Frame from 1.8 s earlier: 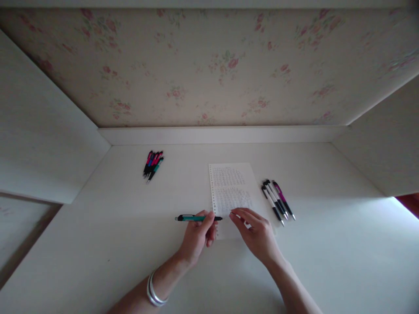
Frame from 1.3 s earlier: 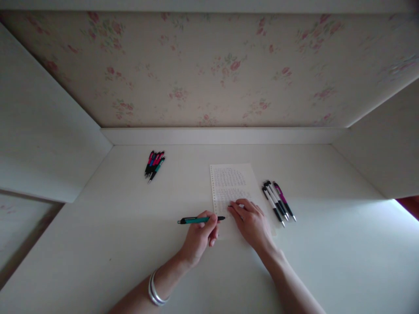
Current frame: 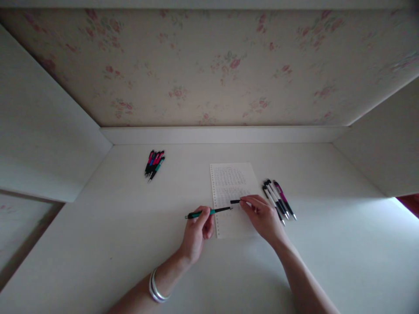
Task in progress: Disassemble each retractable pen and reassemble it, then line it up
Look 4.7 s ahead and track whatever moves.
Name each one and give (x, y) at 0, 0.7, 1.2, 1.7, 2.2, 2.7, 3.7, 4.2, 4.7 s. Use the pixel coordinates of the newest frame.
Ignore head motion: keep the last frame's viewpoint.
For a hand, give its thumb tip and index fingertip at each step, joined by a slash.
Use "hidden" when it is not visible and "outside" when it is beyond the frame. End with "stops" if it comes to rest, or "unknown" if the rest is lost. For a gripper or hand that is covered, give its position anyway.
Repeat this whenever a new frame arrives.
teal pen barrel with black clip: (200, 214) (200, 214) (213, 227) (230, 232) (230, 241) (229, 240) (228, 239) (228, 241) (226, 231)
black lower pen barrel: (222, 209) (223, 210) (235, 215) (243, 218) (241, 216) (240, 216) (240, 215) (238, 216) (240, 211)
left hand: (209, 209)/(209, 221) (211, 209)/(211, 220) (227, 226)/(230, 219) (232, 239)/(238, 232) (231, 227)/(237, 236) (229, 226)/(236, 235) (229, 226)/(234, 234) (228, 223)/(234, 229) (231, 226)/(235, 231)
right hand: (243, 202)/(239, 201) (238, 205)/(232, 203) (233, 213)/(226, 214) (241, 217)/(238, 213) (244, 214)/(236, 206) (241, 217)/(244, 203) (246, 213)/(243, 201) (242, 215)/(242, 205) (245, 211)/(246, 201)

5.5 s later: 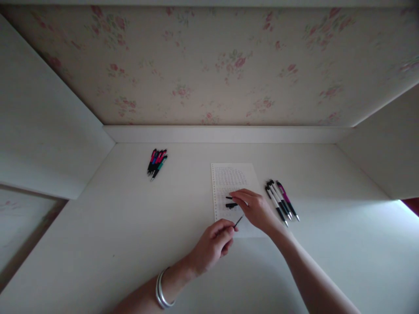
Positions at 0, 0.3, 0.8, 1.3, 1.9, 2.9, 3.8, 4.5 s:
thin ink refill: (237, 222) (238, 223) (236, 222) (231, 218) (232, 216) (230, 214) (233, 193) (233, 197)
small metal spring: (240, 218) (241, 217) (240, 216) (233, 211) hidden hidden hidden hidden
left hand: (233, 228)/(236, 234) (233, 228)/(236, 234) (233, 227)/(234, 233) (230, 221)/(233, 228) (230, 221)/(232, 228) (229, 218)/(231, 226) (229, 219)/(229, 225) (226, 224)/(230, 220)
right hand: (235, 198)/(228, 196) (233, 198)/(226, 195) (238, 194)/(233, 191) (235, 214)/(233, 209) (238, 196)/(231, 195) (236, 203)/(232, 203) (234, 191)/(228, 193) (235, 192)/(230, 194)

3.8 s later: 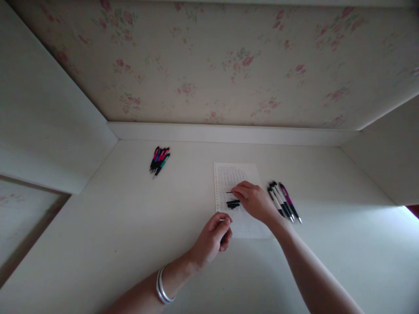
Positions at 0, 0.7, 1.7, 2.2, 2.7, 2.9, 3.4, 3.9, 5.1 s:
teal pen barrel with black clip: (224, 234) (224, 231) (219, 209) (208, 198) stops
small white plastic click piece: hidden hidden (235, 211) (250, 199) (249, 199) hidden hidden hidden hidden
left hand: (231, 219)/(231, 225) (228, 224)/(232, 220) (218, 211)/(216, 206) (205, 202)/(206, 201) (205, 204)/(206, 199) (206, 203)/(206, 198) (222, 222)/(215, 236) stops
right hand: (236, 191)/(230, 193) (238, 193)/(233, 194) (238, 213)/(235, 208) (253, 200)/(249, 198) (252, 202)/(249, 198) (257, 202)/(253, 199) (200, 269)/(215, 278) (208, 258)/(219, 272) (265, 200)/(261, 197)

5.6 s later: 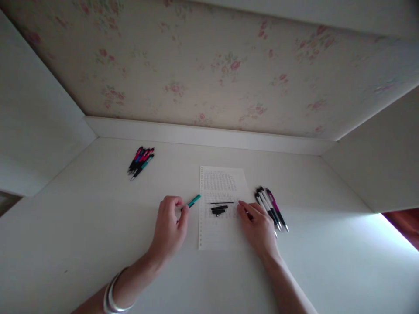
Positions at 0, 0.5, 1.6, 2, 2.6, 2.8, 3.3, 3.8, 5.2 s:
teal pen barrel with black clip: (191, 203) (191, 204) (209, 221) (210, 221) (208, 216) (207, 216) (205, 213) (213, 225) (213, 226)
small white plastic click piece: hidden (237, 206) (222, 219) (221, 221) (225, 211) (222, 227) (225, 228) (225, 223) (222, 226)
left hand: (185, 205)/(183, 205) (189, 209)/(189, 199) (199, 225)/(210, 220) (198, 225)/(210, 220) (199, 222)/(209, 217) (198, 220)/(207, 216) (197, 218)/(204, 216) (203, 228)/(212, 224) (202, 229)/(212, 226)
right hand: (241, 206)/(237, 203) (240, 207)/(236, 207) (227, 224)/(222, 223) (225, 226)/(219, 226) (230, 217)/(224, 211) (228, 217)/(223, 213) (229, 228)/(224, 229) (228, 225)/(226, 223) (222, 234)/(220, 230)

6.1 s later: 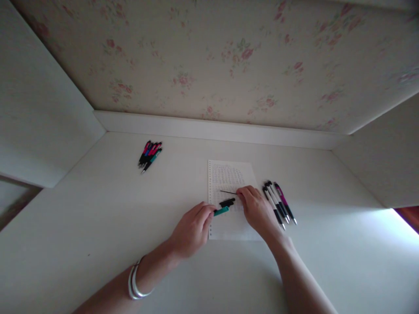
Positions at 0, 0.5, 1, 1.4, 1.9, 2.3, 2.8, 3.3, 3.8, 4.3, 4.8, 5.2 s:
teal pen barrel with black clip: (219, 211) (221, 213) (220, 213) (221, 215) (218, 221) (215, 219) hidden hidden hidden hidden hidden hidden
black lower pen barrel: (227, 201) (227, 201) (227, 201) (227, 201) (227, 201) (227, 201) (228, 199) (231, 202) (244, 203) (242, 206) (249, 199) (238, 196)
thin ink refill: (232, 193) (255, 202) (243, 209) (242, 209) (233, 215) (227, 216) (222, 212) (222, 214) (220, 213) (220, 214) (220, 212) (216, 211)
left hand: (213, 215)/(221, 213) (213, 215)/(221, 214) (213, 216)/(221, 214) (214, 217)/(222, 215) (222, 228)/(225, 218) (217, 223)/(221, 216) (214, 220)/(221, 212) (215, 221)/(220, 217) (214, 219)/(215, 222) (214, 219)/(216, 222) (214, 218)/(215, 221) (212, 216)/(213, 218)
right hand: (241, 194)/(236, 193) (243, 207)/(241, 206) (236, 211)/(229, 216) (233, 211)/(229, 212) (227, 218)/(221, 220) (226, 222)/(221, 208) (238, 209)/(228, 200) (240, 206)/(232, 199) (240, 208)/(238, 203) (237, 211)/(237, 204) (243, 204)/(247, 190) (239, 201)/(242, 194)

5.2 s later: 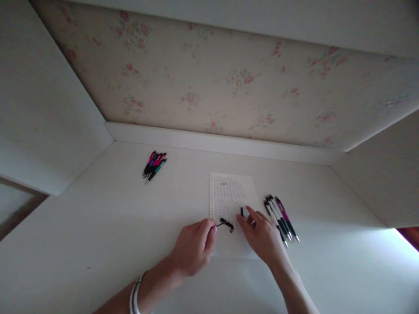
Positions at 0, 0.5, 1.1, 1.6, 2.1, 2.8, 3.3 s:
black lower pen barrel: (242, 212) (225, 210) (225, 210) (225, 210) (225, 210) (227, 205) (242, 218)
small metal spring: (224, 183) (223, 186) (233, 222) (232, 223) (222, 226) (225, 222) (225, 223)
right hand: (241, 215)/(244, 208) (225, 186)/(221, 187) (238, 218)/(239, 213) (237, 222)/(238, 217) (223, 230)/(227, 206) (229, 202)/(226, 191) (246, 216)/(247, 210)

